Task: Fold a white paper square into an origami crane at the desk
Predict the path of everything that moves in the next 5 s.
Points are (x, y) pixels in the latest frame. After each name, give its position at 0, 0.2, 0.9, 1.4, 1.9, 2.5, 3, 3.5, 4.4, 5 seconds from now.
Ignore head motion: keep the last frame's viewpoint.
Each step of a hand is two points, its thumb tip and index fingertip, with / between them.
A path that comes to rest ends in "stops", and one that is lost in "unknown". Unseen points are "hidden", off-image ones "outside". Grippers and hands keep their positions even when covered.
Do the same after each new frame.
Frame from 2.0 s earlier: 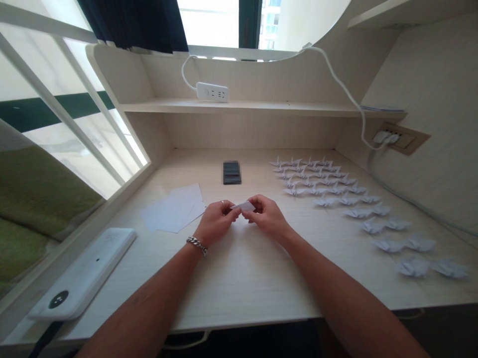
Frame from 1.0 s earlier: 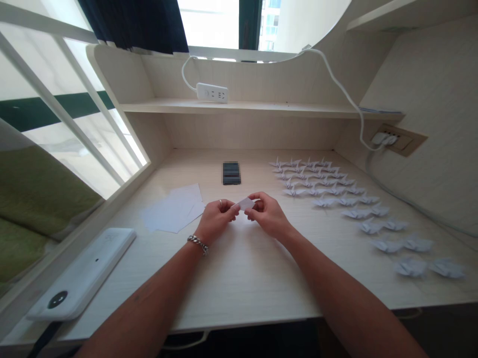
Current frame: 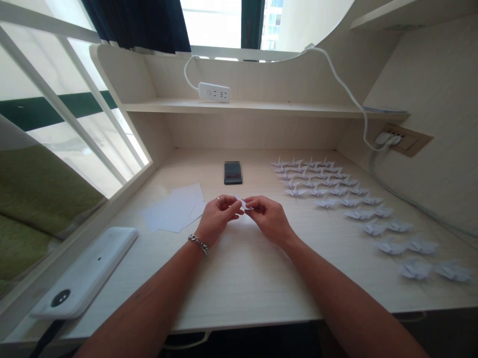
partly folded white origami paper: (243, 206) (242, 204) (240, 203) (241, 203) (241, 205) (244, 213) (245, 216) (245, 217) (245, 220) (245, 221)
left hand: (242, 202)/(237, 204) (242, 205)/(236, 203) (243, 207)/(238, 203) (244, 208)/(238, 204) (243, 206)/(237, 202) (246, 207)/(240, 205) (247, 209)/(243, 208) (248, 209)/(245, 208) (247, 214)/(243, 201) (248, 215)/(242, 205)

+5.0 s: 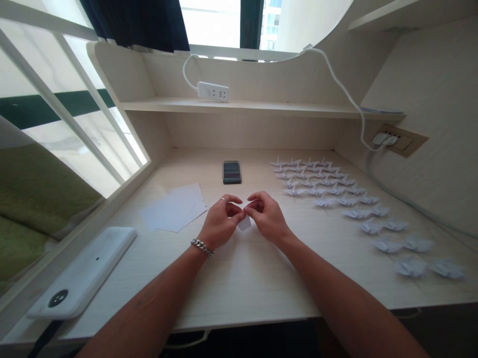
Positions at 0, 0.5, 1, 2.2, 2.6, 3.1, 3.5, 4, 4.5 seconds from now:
partly folded white origami paper: (244, 221) (241, 218) (238, 210) (244, 209) (244, 204) (244, 205) (239, 211) (237, 205) (236, 204)
left hand: (248, 214)/(241, 204) (243, 207)/(240, 210) (239, 202)/(236, 205) (248, 210)/(242, 210) (245, 210)/(240, 200) (247, 213)/(243, 205) (243, 203)/(240, 208) (237, 197)/(233, 201) (242, 205)/(232, 198)
right hand: (245, 210)/(248, 202) (240, 214)/(243, 219) (239, 216)/(241, 222) (246, 205)/(247, 209) (246, 205)/(246, 199) (242, 210)/(245, 210) (241, 215)/(240, 214) (242, 214)/(240, 212) (240, 215)/(245, 208)

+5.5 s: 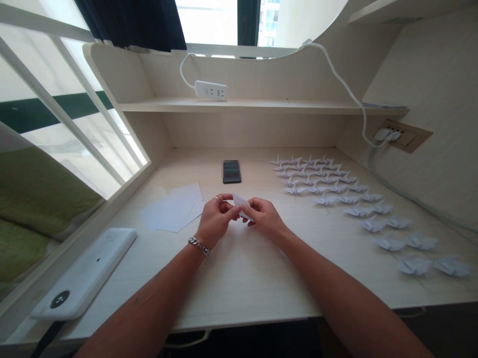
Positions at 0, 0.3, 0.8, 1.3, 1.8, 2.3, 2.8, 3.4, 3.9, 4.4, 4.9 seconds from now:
left hand: (243, 208)/(235, 199) (242, 204)/(239, 209) (239, 202)/(235, 208) (236, 198)/(230, 206) (236, 201)/(234, 199) (235, 201)/(235, 198) (235, 200)/(236, 200) (240, 202)/(237, 201) (243, 205)/(242, 208) (239, 202)/(235, 204) (239, 205)/(235, 207)
right hand: (240, 204)/(243, 211) (239, 207)/(243, 215) (236, 209)/(242, 215) (242, 204)/(243, 205) (244, 207)/(241, 204) (244, 207)/(240, 205) (244, 208)/(242, 204) (243, 205)/(244, 203) (240, 205)/(238, 205) (248, 197)/(244, 205) (251, 196)/(247, 202)

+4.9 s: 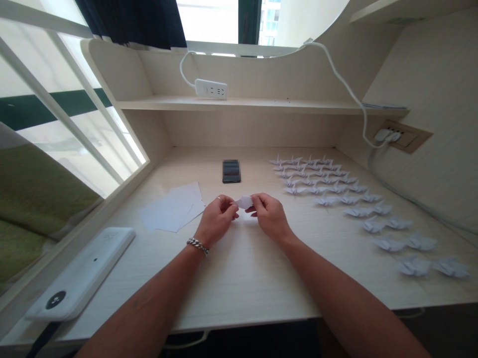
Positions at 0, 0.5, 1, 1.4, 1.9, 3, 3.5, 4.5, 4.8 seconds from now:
partly folded white origami paper: (244, 203) (244, 206) (245, 204) (247, 203) (244, 211) (241, 207) (238, 209) stops
left hand: (240, 204)/(235, 207) (241, 207)/(238, 212) (244, 207)/(241, 215) (246, 208)/(242, 212) (244, 207)/(240, 213) (243, 205)/(239, 211) (244, 208)/(239, 213) (240, 205)/(235, 205) (238, 199)/(235, 197)
right hand: (252, 196)/(247, 201) (249, 196)/(245, 202) (249, 195)/(246, 199) (243, 203)/(244, 210) (240, 208)/(248, 218) (241, 204)/(244, 212) (236, 212)/(242, 216) (239, 210)/(241, 215) (240, 211)/(244, 215)

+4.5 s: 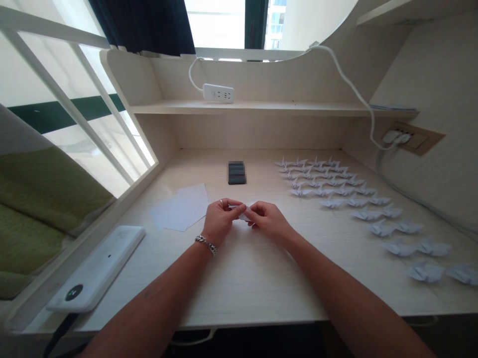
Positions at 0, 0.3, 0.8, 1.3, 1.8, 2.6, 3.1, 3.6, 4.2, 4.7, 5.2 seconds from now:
left hand: (247, 205)/(241, 205) (245, 199)/(241, 197) (249, 206)/(247, 207) (243, 199)/(241, 203) (248, 203)/(245, 200) (248, 207)/(246, 200) (249, 210)/(249, 203) (250, 209)/(249, 204) (253, 210)/(250, 209) stops
right hand: (246, 211)/(248, 216) (246, 211)/(251, 215) (248, 211)/(250, 216) (258, 201)/(258, 202) (253, 204)/(252, 200) (252, 208)/(252, 204) (253, 209)/(254, 205) (252, 209)/(253, 206) stops

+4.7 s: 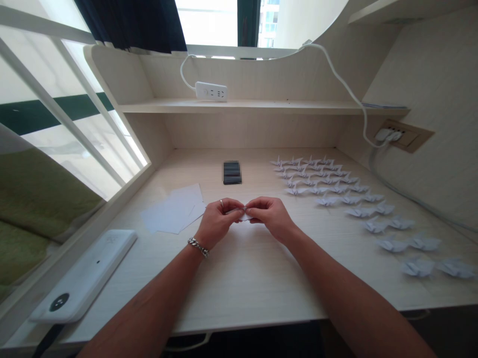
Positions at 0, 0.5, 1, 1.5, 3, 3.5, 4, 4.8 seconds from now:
left hand: (246, 212)/(245, 209) (245, 213)/(243, 210) (244, 214)/(244, 212) (244, 212)/(245, 208) (244, 209)/(238, 203) (246, 212)/(240, 206) (244, 217)/(243, 211) (243, 220)/(244, 215)

